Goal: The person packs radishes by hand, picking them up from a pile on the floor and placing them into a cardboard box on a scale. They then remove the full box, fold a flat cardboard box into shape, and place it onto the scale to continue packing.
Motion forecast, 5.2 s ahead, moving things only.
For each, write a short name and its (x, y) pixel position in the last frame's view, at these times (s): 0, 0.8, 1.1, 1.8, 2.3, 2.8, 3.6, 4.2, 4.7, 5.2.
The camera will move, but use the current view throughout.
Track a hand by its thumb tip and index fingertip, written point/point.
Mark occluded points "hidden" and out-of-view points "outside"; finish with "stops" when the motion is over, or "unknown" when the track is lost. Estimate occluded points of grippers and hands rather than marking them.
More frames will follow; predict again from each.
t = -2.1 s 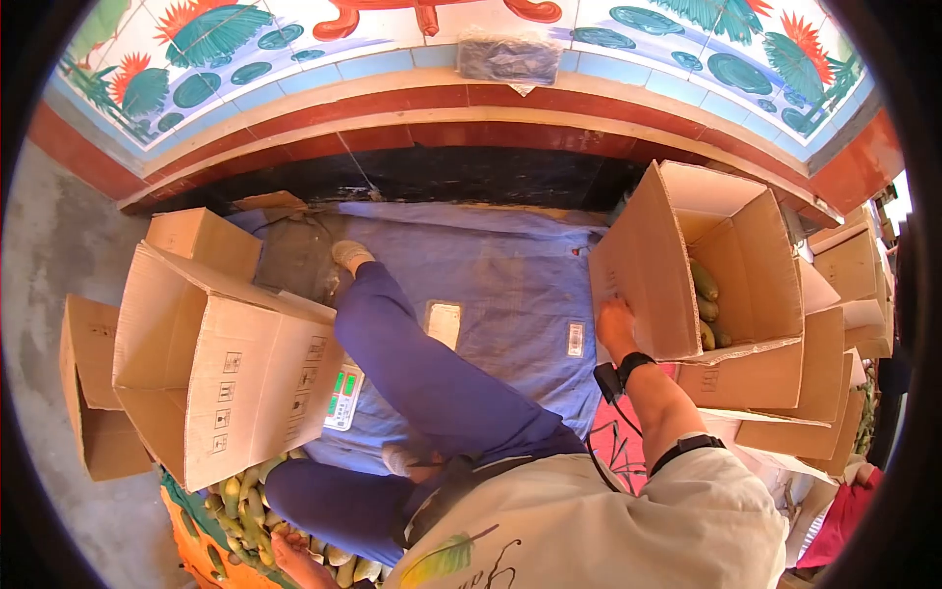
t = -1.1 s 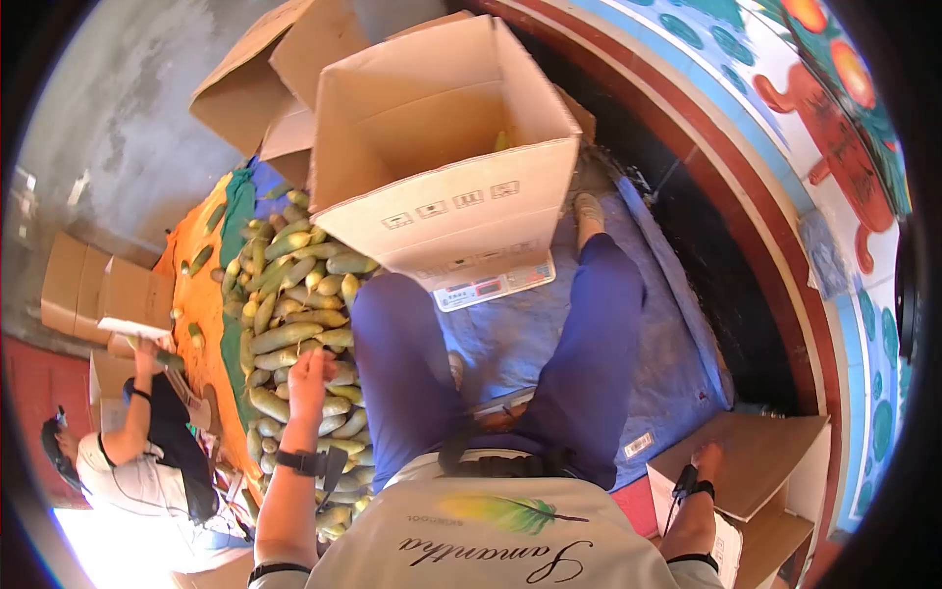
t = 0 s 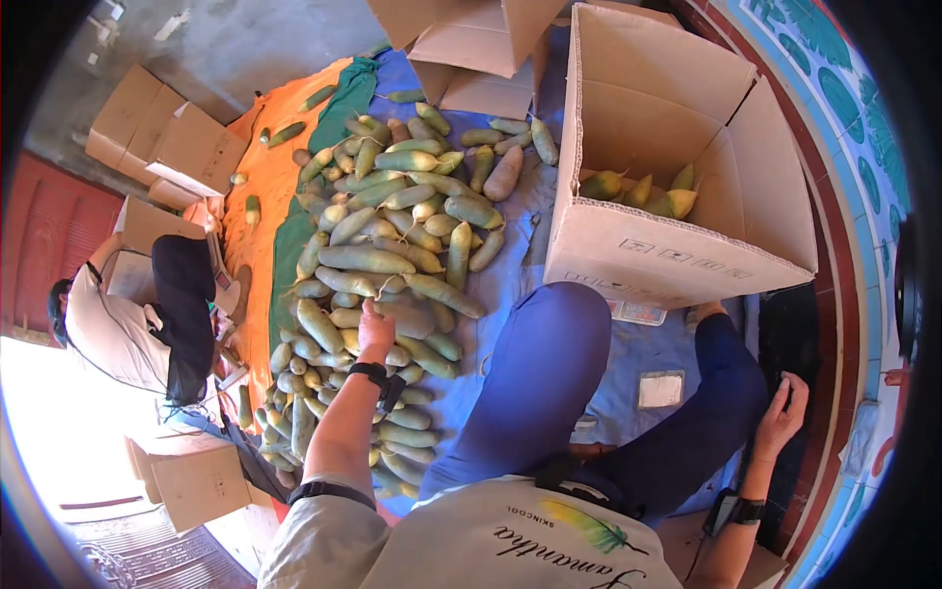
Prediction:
curved green radish: (311, 256) (311, 256) (315, 257) (368, 187) (664, 148) hidden hidden hidden hidden hidden
left hand: (390, 316)/(371, 299) (329, 283)/(332, 293) (318, 291)/(326, 301) (262, 187)/(282, 213) (698, 63)/(708, 96) (707, 188)/(698, 163) (458, 257)/(468, 249) (424, 323)/(426, 319) (400, 367)/(398, 364) (434, 269)/(440, 257)
right hand: (789, 383)/(790, 375) (764, 378)/(767, 374) (768, 384)/(770, 381) (765, 386)/(766, 385) (766, 391)/(768, 391) (767, 391)/(770, 388) (765, 386)/(768, 385) (760, 381)/(762, 380) (758, 380)/(759, 376) (728, 497)/(729, 499)

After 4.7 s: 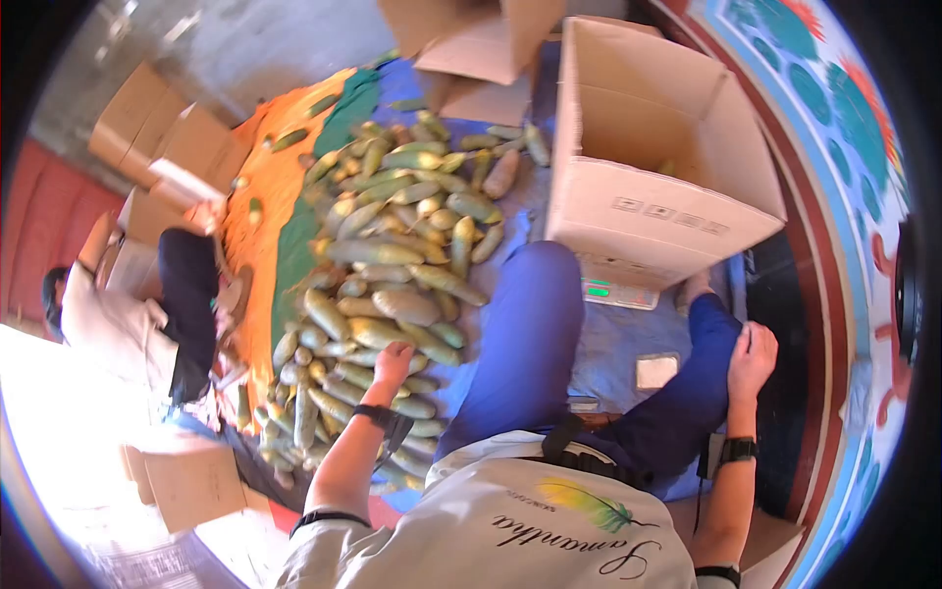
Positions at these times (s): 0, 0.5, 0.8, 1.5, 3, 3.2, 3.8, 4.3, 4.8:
open cardboard box of radishes: (751, 545) (751, 545) (751, 545) (751, 545) (751, 545) (751, 545) (725, 557) (702, 565) (712, 551)
left hand: (410, 348)/(407, 347) (451, 241)/(455, 232) (513, 225)/(511, 206) (538, 239)/(537, 217) (564, 255)/(561, 234) (558, 257)/(556, 236) (547, 261)/(549, 240) (560, 263)/(563, 244) (557, 271)/(564, 253)
right hand: (749, 329)/(749, 325) (736, 455)/(738, 457) (676, 535)/(676, 537) outside (614, 577)/(609, 576) (708, 527)/(716, 528) (730, 566)/(734, 568) outside (750, 501)/(759, 497)

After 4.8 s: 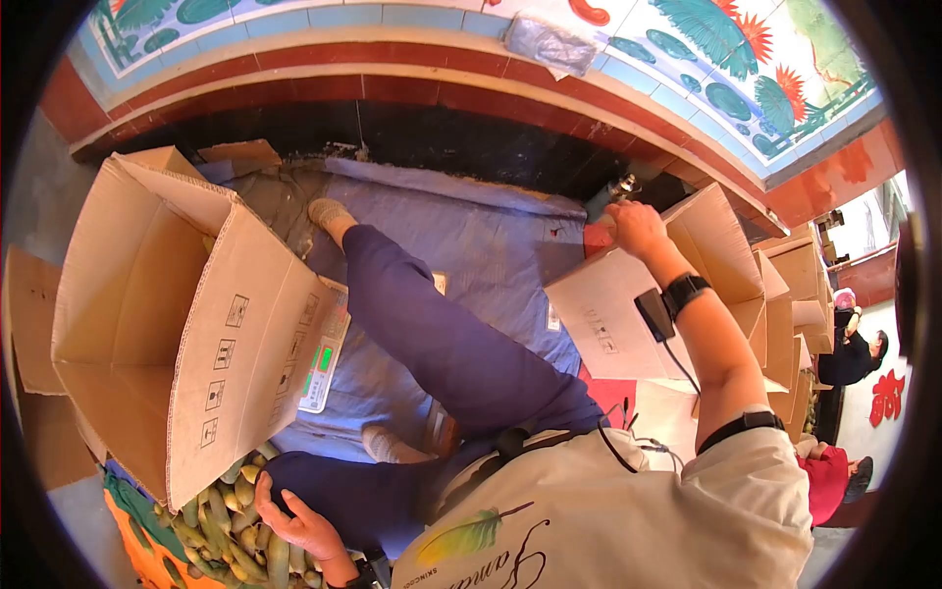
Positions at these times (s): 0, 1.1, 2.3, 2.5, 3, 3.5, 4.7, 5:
open cardboard box of radishes: (655, 294) (639, 301) (641, 349) (638, 345) (655, 364) (665, 382) (706, 400) (779, 358)
left hand: (281, 493)/(264, 478) (276, 488)/(269, 481) (279, 481)/(269, 473) (280, 477)/(269, 468) (276, 470)/(266, 462) (277, 464)/(267, 453) (288, 468)/(273, 455) (287, 471)/(271, 461)
right hand: (613, 231)/(612, 214) (617, 282)/(618, 269) (638, 309)/(637, 271) (640, 304)/(640, 286) (641, 339)/(643, 337) (661, 392)/(661, 390) (654, 408)/(653, 406) (578, 308)/(574, 300)

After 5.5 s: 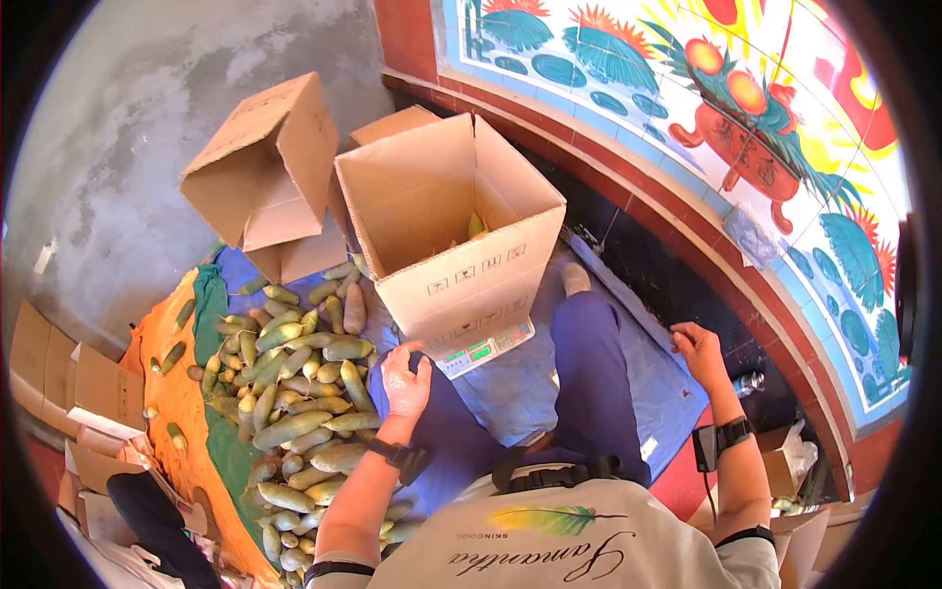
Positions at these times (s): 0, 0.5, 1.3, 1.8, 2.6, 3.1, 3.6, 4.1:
open cardboard box of radishes: (449, 228) (449, 228) (450, 229) (537, 212) (690, 383) (704, 380) (675, 371) (692, 392)
left hand: (424, 361)/(420, 349) (340, 256)/(330, 248) (353, 229)/(350, 243) (441, 176)/(439, 193) (651, 368)/(636, 378) (558, 290)/(550, 306) (395, 344)/(390, 338) (374, 360)/(370, 354)
right hand: (678, 337)/(674, 330) (592, 209)/(591, 214) (530, 172)/(527, 173) (621, 178)/(626, 178) (762, 378)/(767, 377) (763, 322)/(770, 313) (602, 191)/(606, 192) (622, 340)/(626, 333)

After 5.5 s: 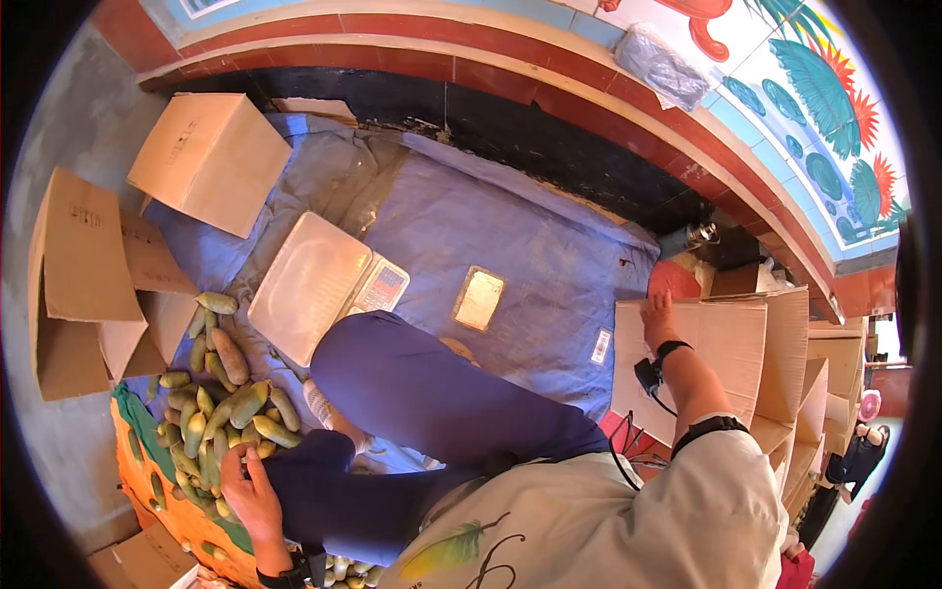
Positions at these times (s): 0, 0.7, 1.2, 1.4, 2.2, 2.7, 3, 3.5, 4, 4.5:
open cardboard box of radishes: (706, 368) (707, 335) (702, 417) hidden hidden hidden hidden hidden hidden hidden
empty cardboard box: (85, 280) (85, 280) (85, 280) (85, 280) (85, 280) (74, 289) (75, 295) (88, 332) (173, 324) (183, 329)
left hand: (249, 452)/(250, 448) (260, 400)/(257, 402) (260, 420)/(260, 423) (253, 434)/(252, 433) (113, 374)/(111, 370) (65, 298)/(66, 308) (58, 315)/(66, 325) unknown
right hand: (643, 320)/(641, 310) (630, 293)/(630, 283) (513, 219)/(506, 203) (423, 245)/(409, 234) (331, 273)/(329, 267) (333, 259)/(329, 248) (320, 272)/(316, 261) (302, 280)/(292, 266) (287, 331)/(224, 270) (330, 341)/(272, 269)

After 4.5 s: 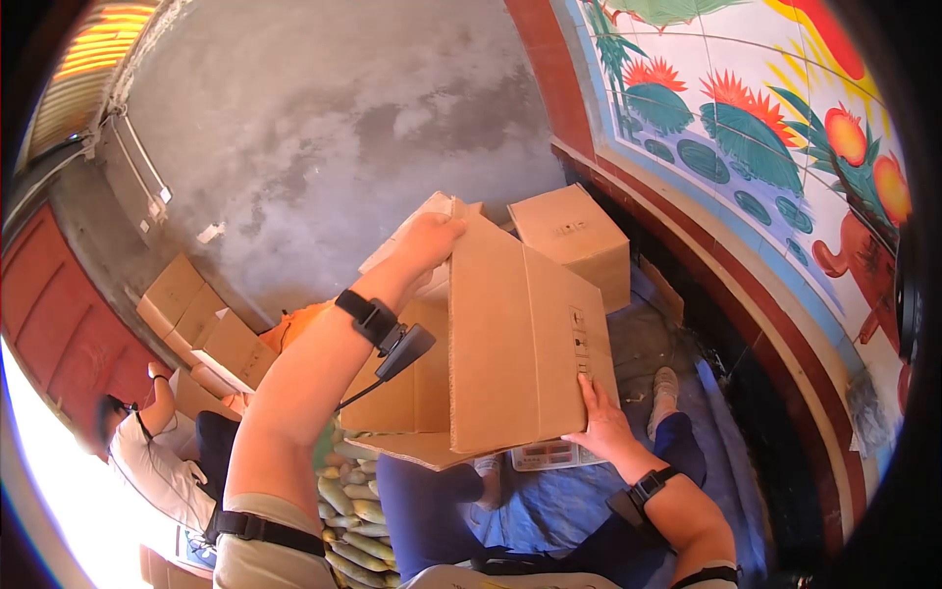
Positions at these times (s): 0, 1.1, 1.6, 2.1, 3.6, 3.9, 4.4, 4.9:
empty cardboard box: (486, 339) (544, 322) (544, 322) (551, 333) (548, 354) stops
left hand: (458, 225)/(461, 238) (564, 356)/(546, 349) (486, 371)/(484, 357) (551, 390)/(540, 382) outside outside outside outside
right hand: (566, 437)/(583, 376) (605, 414)/(618, 370) (615, 401)/(628, 367) (636, 383)/(637, 368) (672, 375)/(669, 371) (690, 384)/(687, 380) stops

